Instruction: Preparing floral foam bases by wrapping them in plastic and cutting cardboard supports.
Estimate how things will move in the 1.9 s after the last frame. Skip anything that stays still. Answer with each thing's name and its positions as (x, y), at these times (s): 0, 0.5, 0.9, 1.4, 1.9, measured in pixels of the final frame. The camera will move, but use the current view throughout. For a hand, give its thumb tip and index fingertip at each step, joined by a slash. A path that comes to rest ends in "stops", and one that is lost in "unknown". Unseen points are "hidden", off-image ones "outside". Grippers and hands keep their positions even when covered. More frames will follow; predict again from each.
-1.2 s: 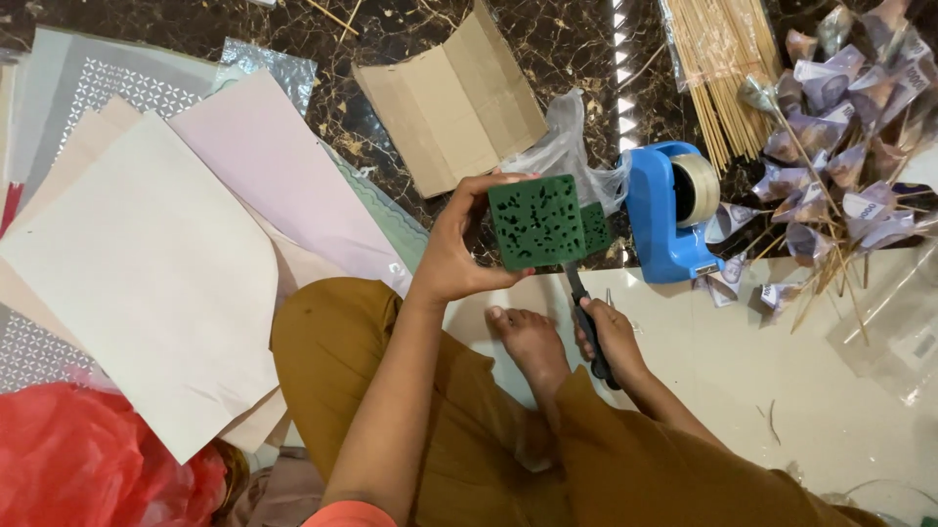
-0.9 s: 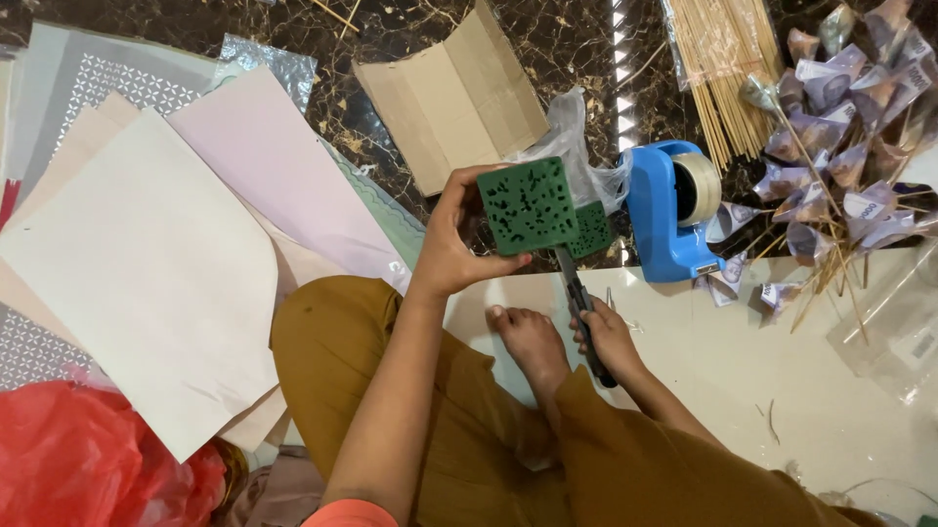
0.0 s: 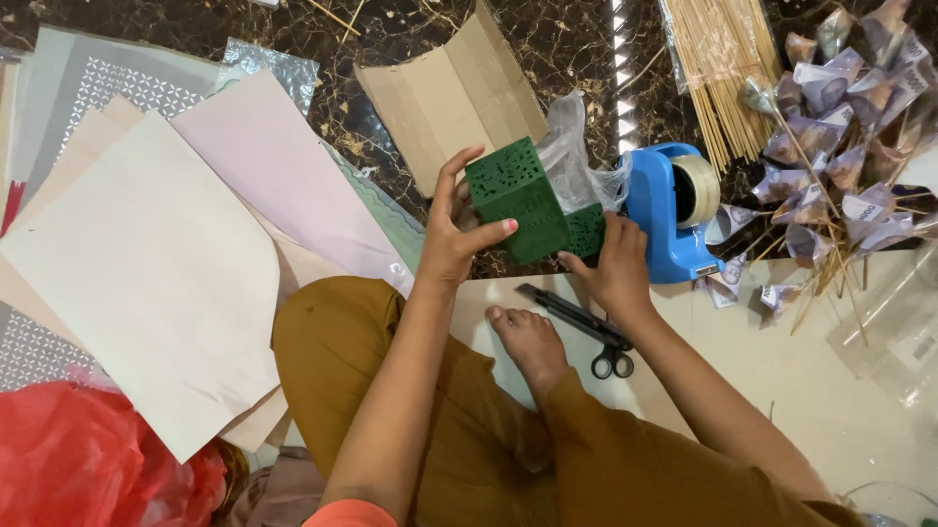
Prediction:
tall green floral foam block: (517, 201) (523, 199) (521, 197) (522, 198) (521, 172)
short green floral foam block: (585, 231) (617, 248) (662, 273) (645, 278) (643, 257)
left hand: (518, 229)/(480, 155) (521, 225)/(488, 158) (519, 220)/(486, 155) (522, 220)/(490, 156) (542, 216)/(487, 154)
right hand: (566, 257)/(606, 213) (652, 241)/(620, 208) (735, 268)/(652, 215) (719, 275)/(640, 217) (652, 266)/(640, 241)

